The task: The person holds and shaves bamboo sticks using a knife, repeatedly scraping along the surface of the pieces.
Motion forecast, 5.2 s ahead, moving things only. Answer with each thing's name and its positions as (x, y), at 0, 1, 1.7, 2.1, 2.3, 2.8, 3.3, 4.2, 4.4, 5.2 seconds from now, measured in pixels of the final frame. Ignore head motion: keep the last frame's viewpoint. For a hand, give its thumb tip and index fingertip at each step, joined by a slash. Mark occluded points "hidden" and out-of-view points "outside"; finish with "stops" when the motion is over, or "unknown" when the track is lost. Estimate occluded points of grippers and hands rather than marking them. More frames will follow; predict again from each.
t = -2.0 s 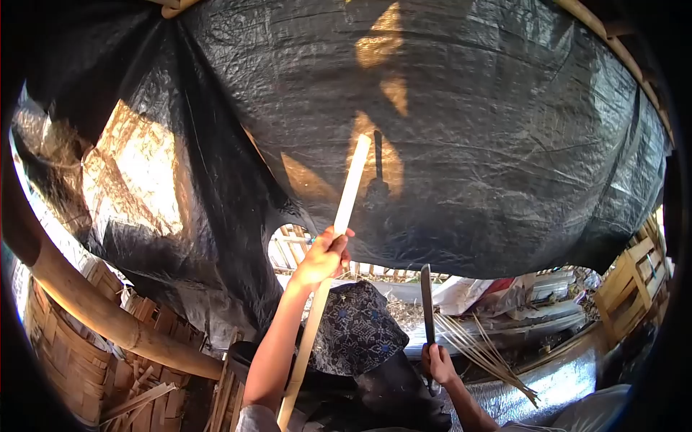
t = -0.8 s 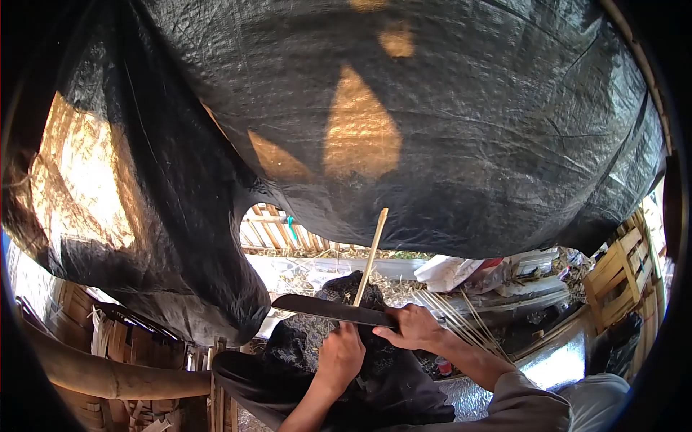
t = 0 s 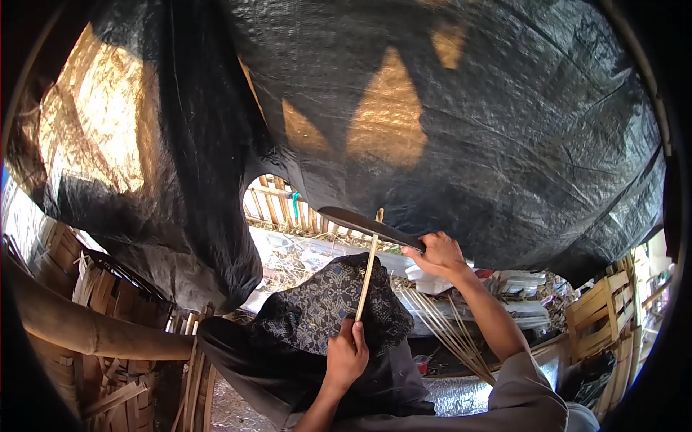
flat bamboo strip: (361, 306) (360, 326) (357, 330) (358, 327) (359, 323) (359, 329) (353, 328) stops
large dark-bladed knife: (381, 230) (423, 261) (338, 319) (355, 266) (346, 302) (368, 256) (342, 301) (353, 316) (361, 256) (360, 279)
left hand: (359, 322)/(357, 330) (364, 338)/(357, 341) (361, 323)/(368, 326) (362, 315)/(361, 324) (365, 314)/(362, 321) (365, 319)/(363, 332) (350, 309)/(356, 331) (348, 305)/(353, 328) (346, 301)/(353, 326) (354, 308)/(358, 320)
right hand: (400, 252)/(424, 248) (434, 275)/(426, 302) (372, 328)/(394, 314) (382, 289)/(410, 285) (375, 317)/(402, 303) (393, 271)/(406, 298) (373, 315)/(394, 304) (377, 318)/(407, 303) (384, 277)/(410, 282) (384, 293)/(411, 286)

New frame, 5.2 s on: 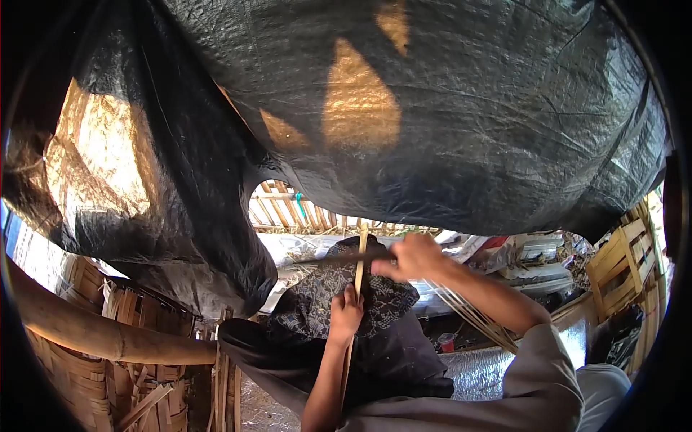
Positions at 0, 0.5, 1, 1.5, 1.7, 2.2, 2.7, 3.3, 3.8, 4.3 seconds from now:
flat bamboo strip: (355, 308) (354, 317) (355, 303) (354, 297) (349, 300) (355, 300) (351, 301) (360, 296) (363, 291) (360, 278)
large dark-bladed knife: (351, 258) (365, 226) (385, 235) (341, 281) (341, 224) (338, 250) (343, 279) (348, 250) (355, 227) (407, 219)
left hand: (352, 287)/(359, 299) (350, 286)/(356, 302) (349, 284)/(359, 310) (353, 280)/(363, 301) (350, 277)/(357, 302) (352, 279)/(360, 300) (356, 284)/(355, 290) (362, 274)/(368, 294) (369, 276)/(367, 289) (371, 272)/(366, 283)
right hand: (374, 268)/(405, 259) (376, 241)/(407, 240) (400, 247)/(406, 273) (366, 279)/(391, 260) (365, 242)/(387, 241) (360, 263)/(390, 252) (366, 283)/(394, 257) (380, 263)/(399, 271) (380, 237)/(405, 247) (419, 241)/(408, 274)

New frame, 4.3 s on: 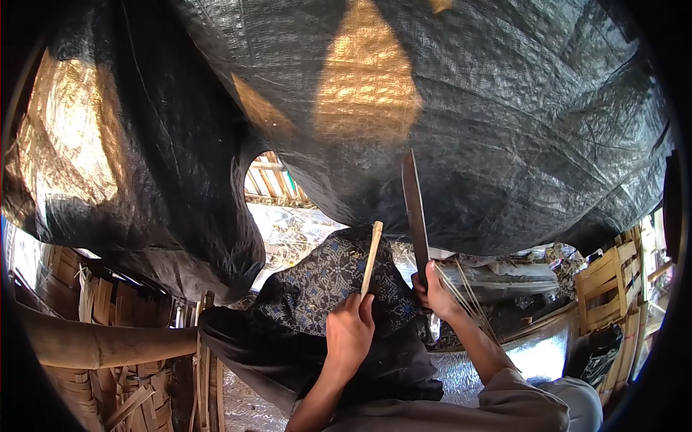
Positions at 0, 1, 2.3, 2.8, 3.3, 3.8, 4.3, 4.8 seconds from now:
flat bamboo strip: (359, 308) (358, 314) (357, 333) (359, 342) stops
large dark-bladed knife: (417, 232) (353, 268) (385, 251) (387, 252) (387, 252) (388, 253) (391, 255) (433, 263)
left hand: (371, 297)/(363, 308) (367, 305)/(367, 296) (367, 330)/(353, 316) outside outside outside (317, 353)/(299, 353) (327, 370)/(323, 365)
right hand: (428, 261)/(409, 293) (386, 282)/(408, 270) (399, 285)/(402, 295) (400, 291)/(406, 304) (400, 293)/(407, 306) (403, 294)/(407, 307) (405, 298)/(406, 301) (425, 305)/(426, 318)

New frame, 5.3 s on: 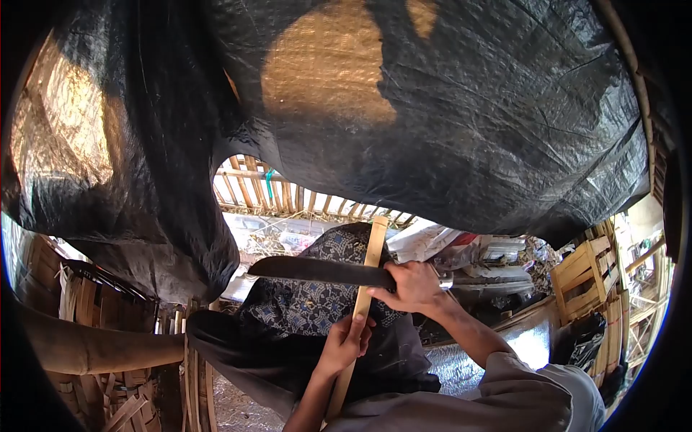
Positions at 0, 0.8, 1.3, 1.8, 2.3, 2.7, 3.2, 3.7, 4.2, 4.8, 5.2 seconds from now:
flat bamboo strip: (360, 313) (355, 297) (354, 295) (351, 293) (353, 272) (360, 273) (354, 279) (353, 276) (349, 274) stops
large dark-bladed knife: (337, 272) (332, 281) (330, 281) (323, 270) (318, 274) (324, 261) (322, 262) (344, 237) (353, 232) (340, 272) (345, 229)
left hand: (361, 314)/(372, 327) (356, 298)/(365, 305) (355, 297)/(362, 308) (338, 307)/(347, 316) (349, 280)/(359, 291) (356, 284)/(361, 287) (355, 289)/(357, 305) (352, 282)/(358, 295) (351, 278)/(358, 296) (350, 279)/(357, 296) (345, 289)/(355, 308)
right hand: (369, 292)/(391, 274) (357, 298)/(389, 285) (355, 299)/(389, 286) (350, 291)/(382, 280) (349, 293)/(376, 280) (354, 281)/(384, 276) (351, 279)/(381, 272) (369, 257)/(396, 253) (374, 251)/(398, 258) (372, 281)/(392, 267) (368, 248)/(385, 249)

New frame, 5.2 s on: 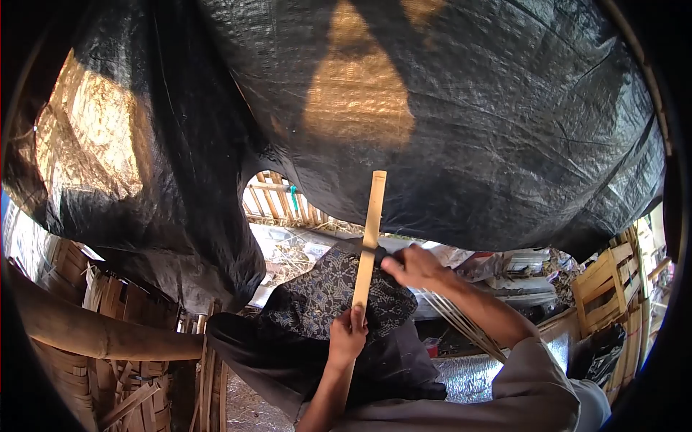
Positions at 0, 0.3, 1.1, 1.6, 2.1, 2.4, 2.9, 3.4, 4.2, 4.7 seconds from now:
flat bamboo strip: (362, 289) (359, 292) (357, 284) (374, 270) (368, 243) (364, 241) (362, 250) (368, 258) (370, 277) (371, 269)
large dark-bladed knife: (360, 247) (356, 210) (359, 174) (369, 206) (387, 225) (418, 224) (380, 231) (340, 267) (335, 290) (334, 301)
left hand: (356, 304)/(365, 322) (356, 305)/(362, 324) (354, 302)/(360, 322) (365, 298)/(368, 316) (368, 265)/(371, 276) (366, 262)/(370, 275) (374, 287)/(359, 287) (367, 308)/(366, 318) (347, 349)/(356, 363) (356, 310)/(365, 331)
right hand: (380, 267)/(399, 267) (379, 239)/(402, 246) (390, 194)/(411, 215) (387, 223)/(383, 254) (404, 246)/(399, 274) (424, 246)/(416, 273) (407, 250)/(411, 261) (369, 278)/(394, 265) (365, 307)/(390, 292) (365, 317)/(390, 303)

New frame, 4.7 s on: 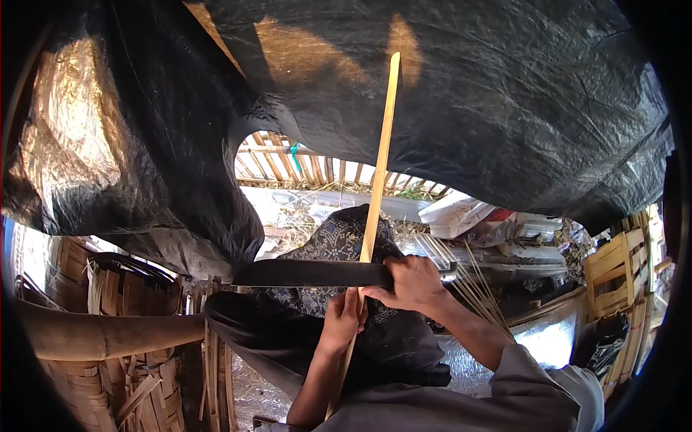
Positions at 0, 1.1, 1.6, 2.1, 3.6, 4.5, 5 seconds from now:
large dark-bladed knife: (328, 274) (341, 273) (349, 300) (351, 296) (342, 291) (357, 259) (356, 265)
left hand: (353, 285)/(364, 308) (352, 299)/(361, 318) (354, 298)/(366, 319) (351, 295)/(364, 313) (352, 313)/(370, 326) (367, 314)/(372, 322) (369, 308)/(372, 317)
right hand: (363, 293)/(393, 274) (379, 290)/(405, 273) (380, 310)/(409, 283) (383, 300)/(410, 276) (378, 304)/(413, 284) (392, 276)/(427, 255) (394, 275)/(419, 254)

